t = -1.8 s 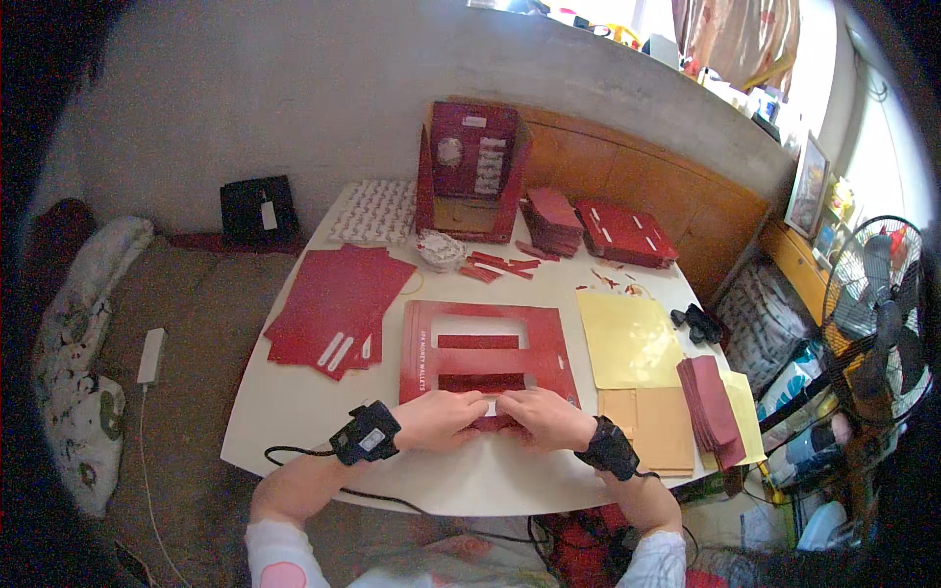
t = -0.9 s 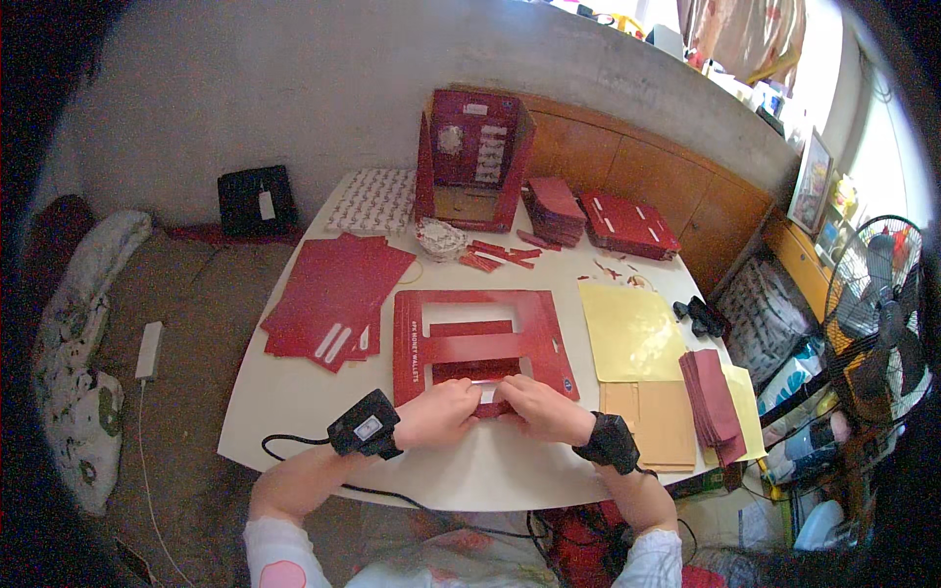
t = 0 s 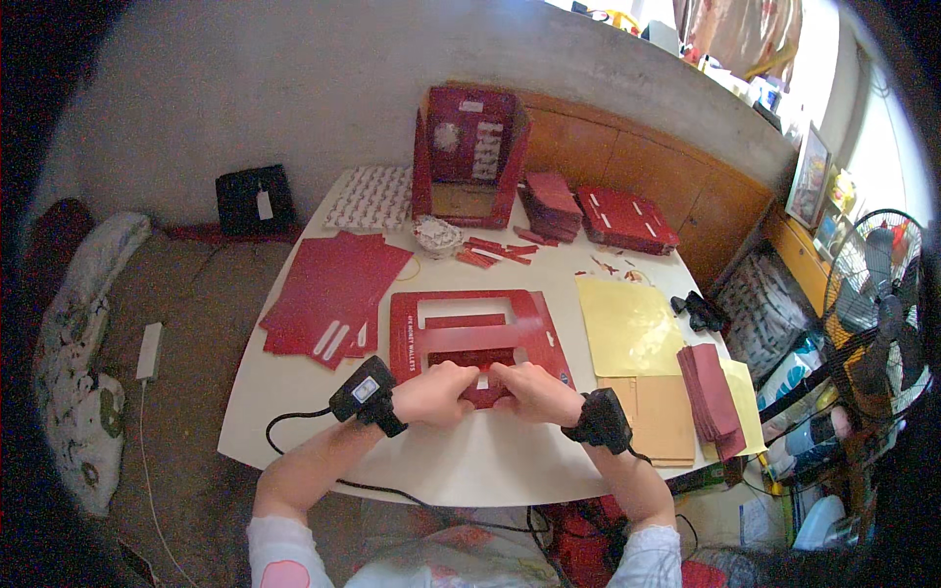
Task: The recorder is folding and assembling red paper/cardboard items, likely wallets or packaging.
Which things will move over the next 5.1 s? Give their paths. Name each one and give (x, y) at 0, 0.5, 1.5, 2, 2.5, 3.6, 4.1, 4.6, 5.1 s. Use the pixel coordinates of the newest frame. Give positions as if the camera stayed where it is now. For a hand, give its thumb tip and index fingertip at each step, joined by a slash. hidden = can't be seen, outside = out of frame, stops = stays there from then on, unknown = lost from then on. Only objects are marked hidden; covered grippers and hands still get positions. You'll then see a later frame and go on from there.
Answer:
red cardboard money wallet package with window cutouts: (476, 343) (481, 340) (505, 326) (507, 323) (509, 323) (511, 323) (511, 323) (506, 324) (498, 350)
left hand: (465, 403)/(466, 387) (481, 410)/(480, 399) (497, 439)/(475, 384) (501, 438)/(474, 377) (500, 426)/(477, 369) (493, 412)/(463, 367) (486, 408)/(463, 367) (464, 374)/(468, 364) (472, 384)/(471, 369)
right hand: (498, 403)/(498, 382) (494, 399)/(497, 384) (502, 388)/(508, 370) (501, 380)/(509, 365) (509, 385)/(509, 370) (537, 418)/(529, 391) (555, 417)/(548, 391) (518, 389)/(517, 378) (516, 415)/(513, 402)

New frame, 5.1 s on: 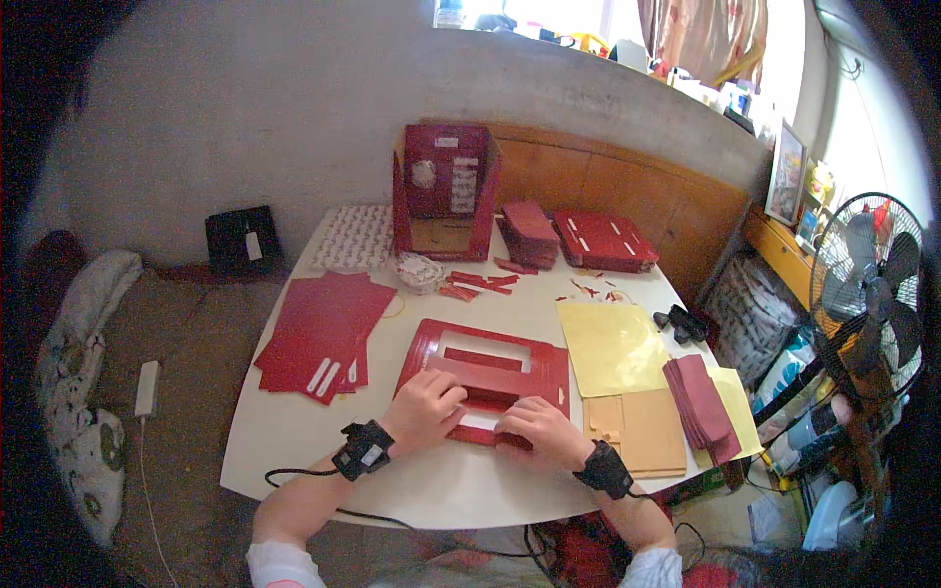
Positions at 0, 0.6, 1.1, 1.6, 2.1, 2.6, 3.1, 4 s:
red cardboard money wallet package with window cutouts: (484, 379) (486, 407) (481, 413) (483, 414) (481, 415) (481, 416) (480, 415) (469, 422)
left hand: (461, 413)/(459, 399) (473, 421)/(493, 386) (467, 423)/(496, 396) (481, 427)/(495, 396) (476, 416)/(470, 372) (478, 418)/(484, 380) (481, 417)/(472, 370) (439, 385)/(434, 356)
right hand: (506, 439)/(502, 428) (552, 383)/(559, 370) (551, 386)/(556, 374) (525, 396)/(519, 363) (516, 407)/(505, 376) (502, 406)/(498, 377) (504, 405)/(499, 379) (489, 437)/(482, 405)

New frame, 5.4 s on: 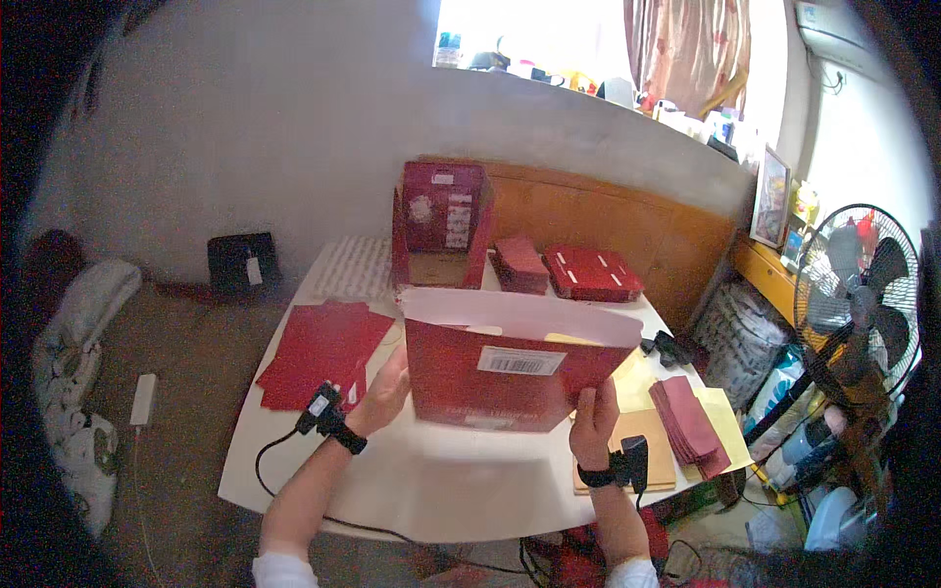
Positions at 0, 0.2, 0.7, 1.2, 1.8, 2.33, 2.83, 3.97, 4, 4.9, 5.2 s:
red cardboard money wallet package with window cutouts: (507, 375) (482, 403) (466, 433) (475, 439) (467, 454) (467, 454) (463, 463) (463, 465) (465, 464) (463, 465) (454, 476)
left hand: (410, 367)/(428, 337) (392, 364)/(413, 350) (419, 371)/(406, 337) (412, 370)/(408, 342) (407, 375)/(407, 353) (412, 374)/(415, 356) (410, 374)/(414, 374) (414, 377)/(410, 372) (414, 378)/(411, 373) (422, 375)/(423, 369) (454, 386)/(461, 383)
right hand: (583, 388)/(579, 371) (564, 386)/(556, 370) (537, 401)/(549, 362) (546, 397)/(558, 358) (544, 414)/(552, 366) (543, 405)/(547, 371) (539, 408)/(538, 391) (540, 404)/(547, 394) (540, 402)/(547, 394) (552, 392)/(537, 381) (549, 398)/(527, 418)

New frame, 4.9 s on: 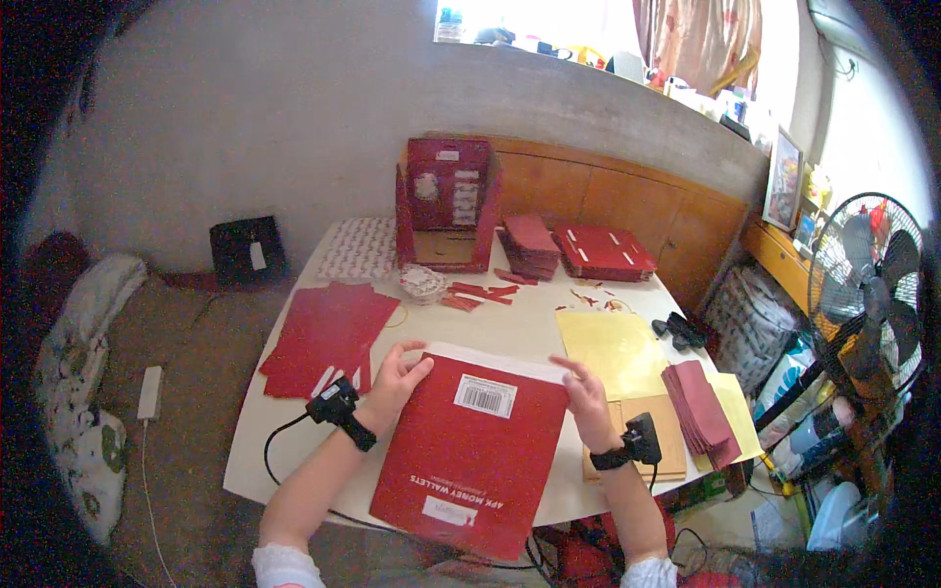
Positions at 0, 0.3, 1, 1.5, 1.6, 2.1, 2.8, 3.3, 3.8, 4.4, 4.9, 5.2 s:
red cardboard money wallet package with window cutouts: (470, 451) (461, 463) (447, 441) (452, 457) (452, 458) (450, 460) (449, 466) (455, 457) (454, 461) stops
left hand: (428, 358)/(430, 352) (462, 369)/(470, 366) (506, 365)/(498, 367) (518, 375)/(516, 379) (522, 378)/(520, 381) (523, 385)/(521, 383) (522, 397)/(525, 395) (513, 374)/(520, 377) stops
right hand: (563, 376)/(548, 365) (560, 382)/(537, 403) (521, 410)/(530, 414) (535, 395)/(510, 387) (534, 399)/(507, 385) (524, 410)/(518, 396) (528, 410)/(530, 420) (537, 397)/(515, 409) (530, 398)/(499, 407) (543, 400)/(499, 399) (544, 405)/(499, 402) (551, 410)/(505, 405)

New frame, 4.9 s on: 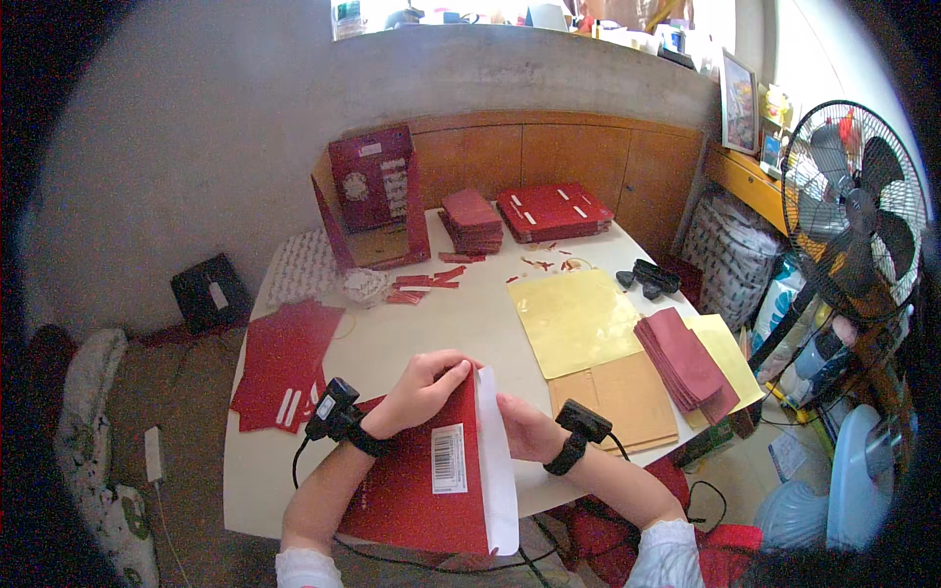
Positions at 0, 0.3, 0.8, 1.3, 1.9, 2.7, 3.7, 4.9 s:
red cardboard money wallet package with window cutouts: (422, 467) (419, 469) (420, 470) (421, 467) (418, 473) (420, 468) (410, 473) (432, 419)
right hand: (496, 393)/(451, 397) (505, 397)/(458, 399) (501, 395)/(463, 408) (492, 394)/(458, 395) (482, 401)/(459, 393) (479, 394)/(458, 395) (471, 412)/(448, 432) (508, 360)/(475, 365)

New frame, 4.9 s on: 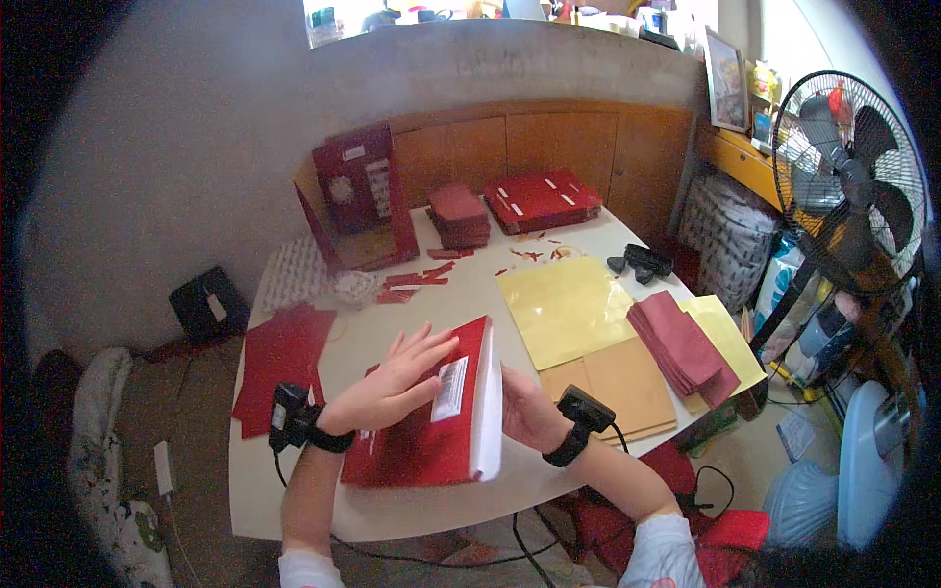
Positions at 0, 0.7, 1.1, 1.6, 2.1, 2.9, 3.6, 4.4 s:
red cardboard money wallet package with window cutouts: (422, 416) (441, 342) (399, 333) (422, 420) (459, 476) (464, 480) (459, 481) (442, 458)
left hand: (443, 388)/(452, 338) (407, 369)/(410, 338) (319, 289)/(302, 272) (402, 330)/(392, 301) (471, 377)/(478, 367) (478, 382)/(469, 374) (468, 377)/(477, 371) (432, 347)/(435, 341)
right hand: (496, 353)/(463, 360) (502, 365)/(471, 331) (508, 381)/(491, 382) (531, 332)/(504, 348) (494, 364)/(478, 374) (491, 375)/(472, 381) (492, 370)/(470, 394) (475, 394)/(472, 375)

